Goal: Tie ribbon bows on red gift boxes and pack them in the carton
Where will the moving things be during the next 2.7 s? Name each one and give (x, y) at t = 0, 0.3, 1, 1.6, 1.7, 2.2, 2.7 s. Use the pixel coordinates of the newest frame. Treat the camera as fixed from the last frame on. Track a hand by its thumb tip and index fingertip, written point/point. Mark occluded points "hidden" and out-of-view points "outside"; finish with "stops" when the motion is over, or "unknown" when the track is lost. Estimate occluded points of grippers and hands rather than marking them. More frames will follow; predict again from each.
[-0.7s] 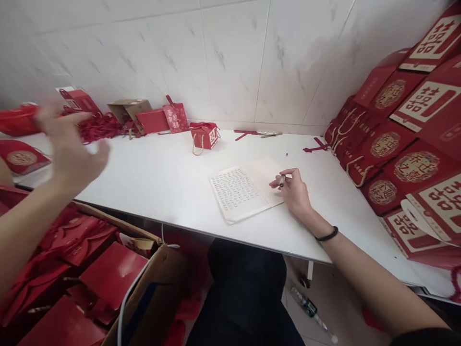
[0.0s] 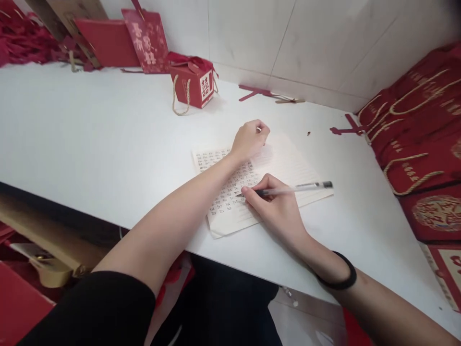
clear pen with black cap: (287, 190) (293, 204) (294, 203) (296, 206) (298, 210) (349, 171) (314, 175)
left hand: (265, 130)/(268, 136) (267, 131)/(267, 138) (265, 133)/(265, 140) (265, 133)/(265, 140) (266, 133)/(266, 139) (260, 137)/(264, 141) (220, 121)/(218, 108)
right hand: (244, 188)/(257, 198) (246, 194)/(265, 208) (248, 199)/(265, 210) (249, 198)/(266, 211) (250, 198)/(269, 208) (313, 145)/(309, 158) (293, 155)/(287, 166)

